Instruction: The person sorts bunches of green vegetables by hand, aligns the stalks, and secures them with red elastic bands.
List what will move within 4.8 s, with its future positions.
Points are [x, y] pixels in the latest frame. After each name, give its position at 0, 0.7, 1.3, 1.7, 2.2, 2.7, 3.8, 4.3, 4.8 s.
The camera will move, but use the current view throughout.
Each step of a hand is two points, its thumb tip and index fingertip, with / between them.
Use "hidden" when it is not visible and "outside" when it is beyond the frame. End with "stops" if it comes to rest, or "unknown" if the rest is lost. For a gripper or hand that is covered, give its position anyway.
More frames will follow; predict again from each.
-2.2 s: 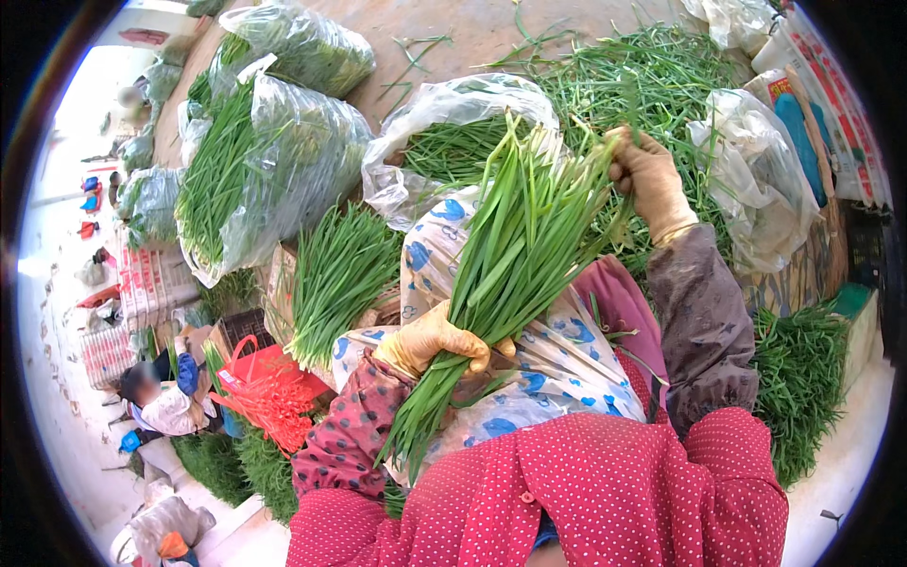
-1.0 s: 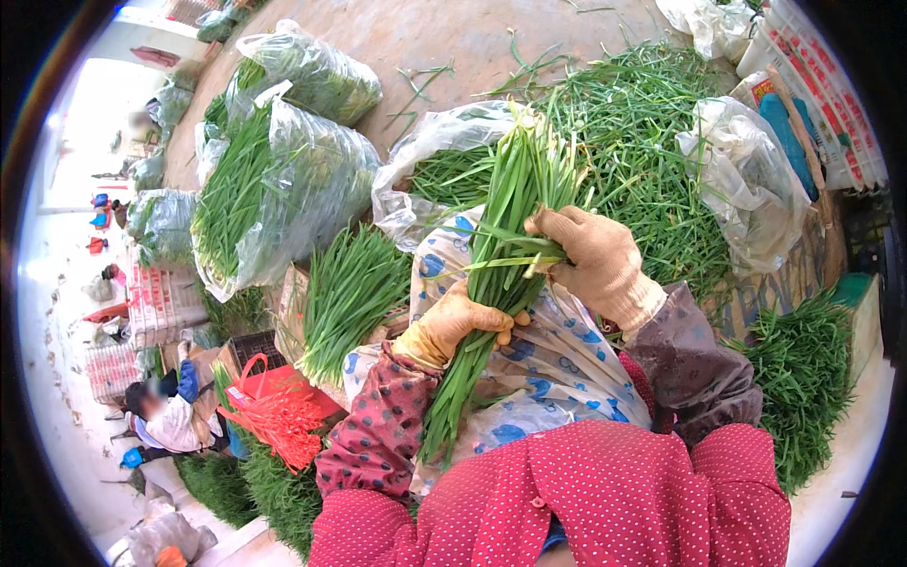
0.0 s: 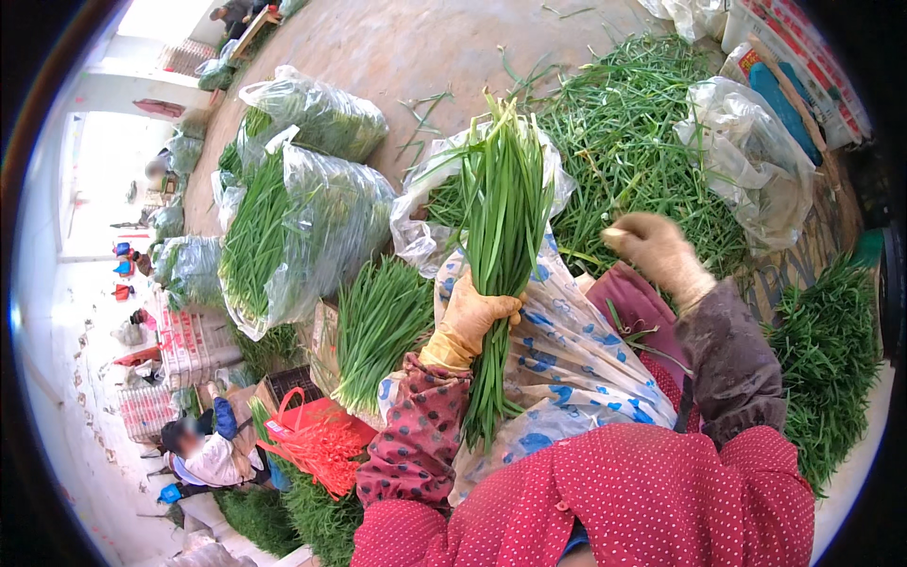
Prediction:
bunch of green chives: [500, 248] [507, 234] [527, 239] [547, 247] [533, 248] [542, 249] [545, 260] stops
left hand: [522, 303]/[516, 273] [492, 279]/[485, 237] [495, 283]/[497, 244] [502, 294]/[501, 244] [499, 285]/[506, 235] [502, 287]/[504, 250] [494, 298]/[513, 244] [499, 298]/[521, 248] [503, 291]/[521, 243]
right hand: [608, 238]/[616, 241] [719, 384]/[701, 391] [577, 215]/[573, 170] [634, 136]/[634, 130] [597, 212]/[590, 203] [655, 139]/[646, 131] [658, 153]/[645, 156] [619, 215]/[632, 205] [619, 210]/[621, 204]

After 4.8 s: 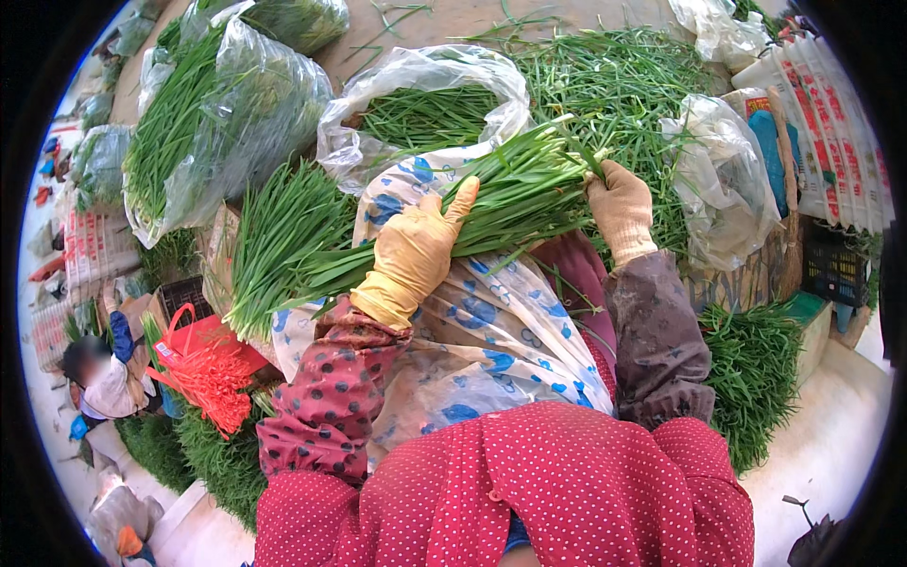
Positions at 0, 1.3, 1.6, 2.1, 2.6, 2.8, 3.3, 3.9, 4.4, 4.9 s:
bunch of green chives: [496, 206] [503, 181] [482, 197] [502, 197] [490, 190] [485, 176] [466, 161] [466, 170] [497, 182] [446, 192]
left hand: [437, 228]/[475, 179] [433, 238]/[442, 176] [421, 237]/[439, 175] [422, 239]/[443, 179] [427, 229]/[438, 171] [439, 226]/[435, 168] [423, 224]/[411, 171] [420, 251]/[429, 196] [432, 277]/[463, 240] [390, 282]/[400, 288]
right hand: [586, 176]/[589, 171] [462, 273]/[451, 264] [638, 227]/[623, 202] [604, 160]/[608, 152] [577, 185]/[570, 180] [524, 187]/[512, 192] [663, 182]/[651, 183] [616, 156]/[615, 154] [673, 153]/[668, 120] [593, 148]/[585, 137]

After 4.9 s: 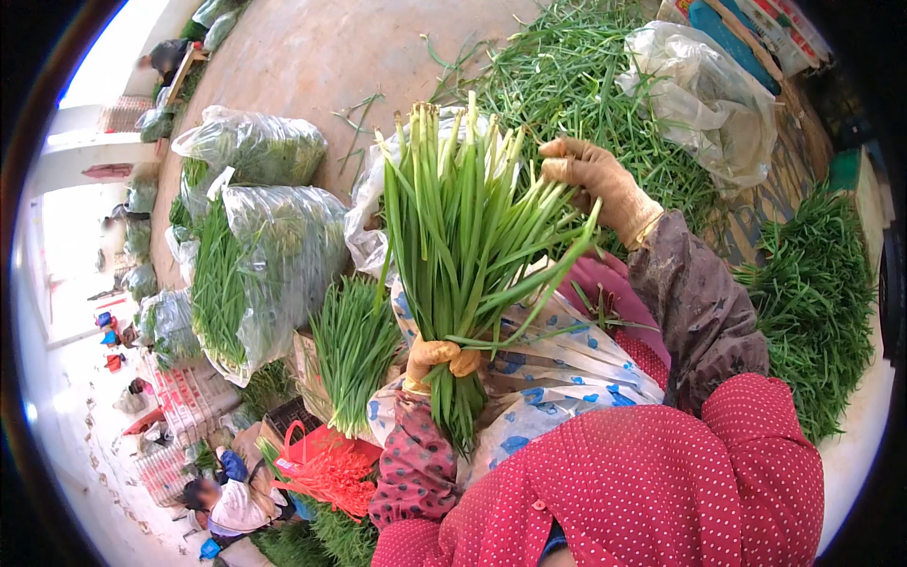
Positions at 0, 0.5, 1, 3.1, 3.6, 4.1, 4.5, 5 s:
bunch of green chives: [453, 262] [417, 270] [427, 272] [453, 254] [472, 338] [481, 328] [472, 335] [473, 338]
left hand: [437, 353]/[449, 354] [426, 350]/[456, 315] [442, 351]/[468, 312] [438, 348]/[399, 277] [468, 435]/[451, 376] [468, 351]/[444, 313] [452, 344]/[443, 328] [442, 345]/[432, 329]
right hand: [549, 162]/[541, 154] [602, 170]/[610, 172] [602, 106]/[595, 107] [441, 241]/[421, 212] [448, 204]/[408, 248] [446, 205]/[433, 241] [533, 261]/[546, 276] [595, 120]/[583, 137]

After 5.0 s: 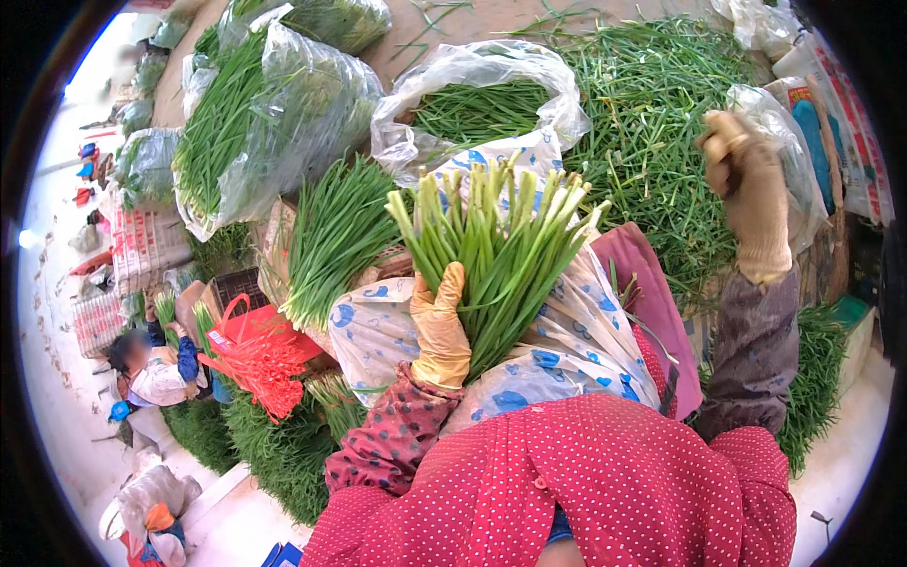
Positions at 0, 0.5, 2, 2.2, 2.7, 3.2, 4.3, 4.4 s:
bunch of green chives: [493, 272] [491, 271] [496, 274] [505, 267] [509, 271] [501, 300] [357, 316] [366, 308]
left hand: [458, 266]/[450, 244] [449, 265]/[445, 246] [467, 258]/[462, 244] [466, 255]/[464, 242] [464, 256]/[465, 238] [488, 255]/[515, 256] [345, 310]/[328, 183] [349, 298]/[347, 192]
right hand: [726, 136]/[707, 141] [679, 153]/[664, 157] [495, 177]/[479, 172] [579, 16]/outside [597, 262]/[590, 186] [507, 225]/[481, 150] [264, 326]/[232, 284] [269, 319]/[235, 270]

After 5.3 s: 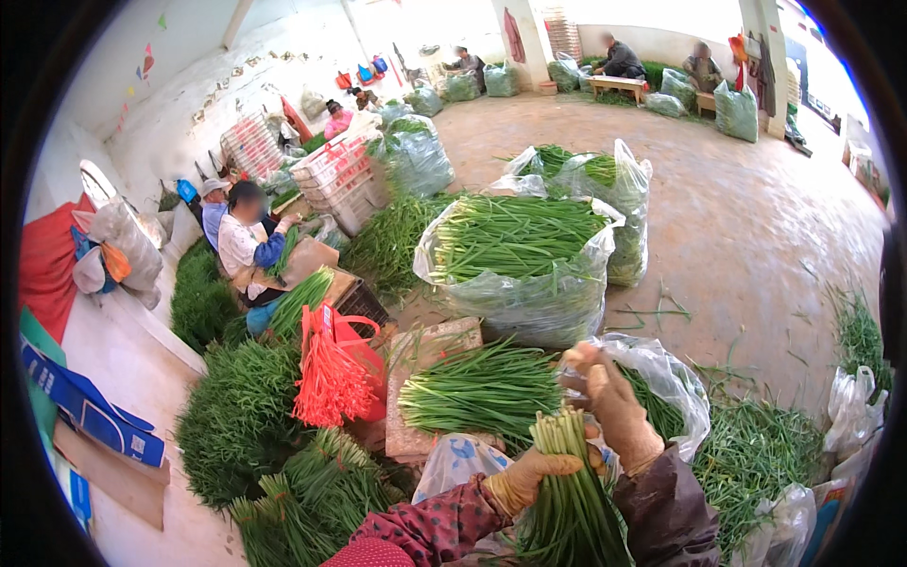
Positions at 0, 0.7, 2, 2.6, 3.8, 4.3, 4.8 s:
bunch of green chives: [570, 493] [536, 305] [490, 406] [496, 410] [477, 433] [477, 428] [474, 416]
left hand: [573, 463]/[593, 432] [568, 307]/[543, 258] [464, 391]/[468, 369] [473, 390]/[474, 377] [446, 407]/[442, 406] [460, 407]/[454, 403] [450, 396]/[450, 390]
right hand: [577, 384]/[573, 362] [554, 381]/[584, 280] [454, 392]/[457, 361] [460, 372]/[463, 364] [430, 366]/[428, 351] [419, 349]/[434, 346] [468, 423]/[462, 390]

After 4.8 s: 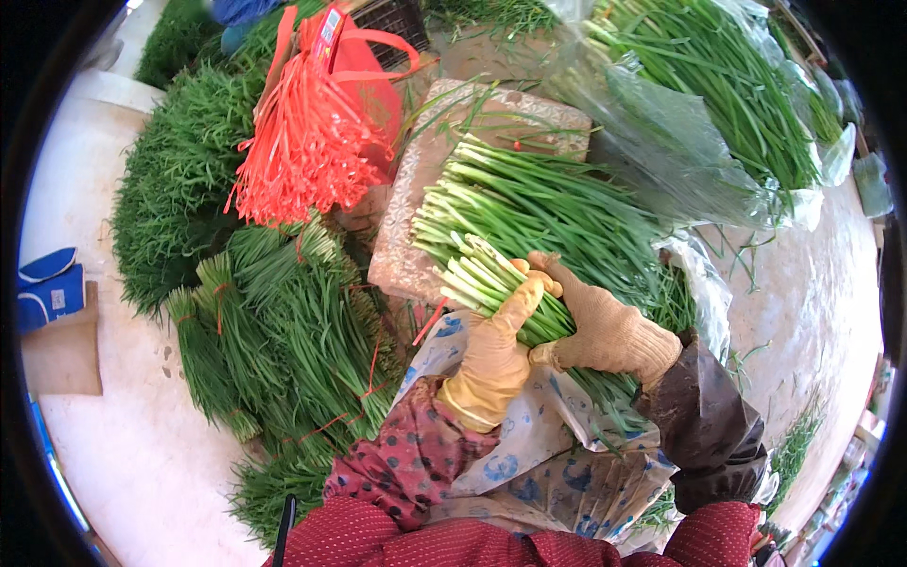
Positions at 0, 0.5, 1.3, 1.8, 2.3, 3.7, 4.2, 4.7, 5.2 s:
bunch of green chives: [539, 319] [712, 82] [711, 109] stops
large bundle of trimmed chives: [539, 215] [539, 215] [539, 215] [539, 215] [520, 228] [499, 238] [499, 237] [521, 228] [527, 224]
red tie band: [431, 320] [431, 320] [431, 320] [431, 320] [431, 320] [501, 173] [451, 297] [511, 208] [503, 188]
left hand: [527, 289]/[526, 266] [478, 281]/[508, 224] [478, 253]/[514, 224] [481, 254]/[511, 221] [490, 251]/[507, 218] [480, 268]/[507, 218] [433, 329]/[455, 322] [508, 246]/[509, 263] [499, 210]/[505, 232]
right hand: [539, 358]/[540, 266] [719, 88]/[695, 31] [747, 131]/[711, 54] [548, 174]/[521, 156] [511, 186]/[500, 171] [511, 179]/[518, 171] [508, 178]/[518, 163] [507, 183]/[512, 175] [508, 188]/[511, 179]

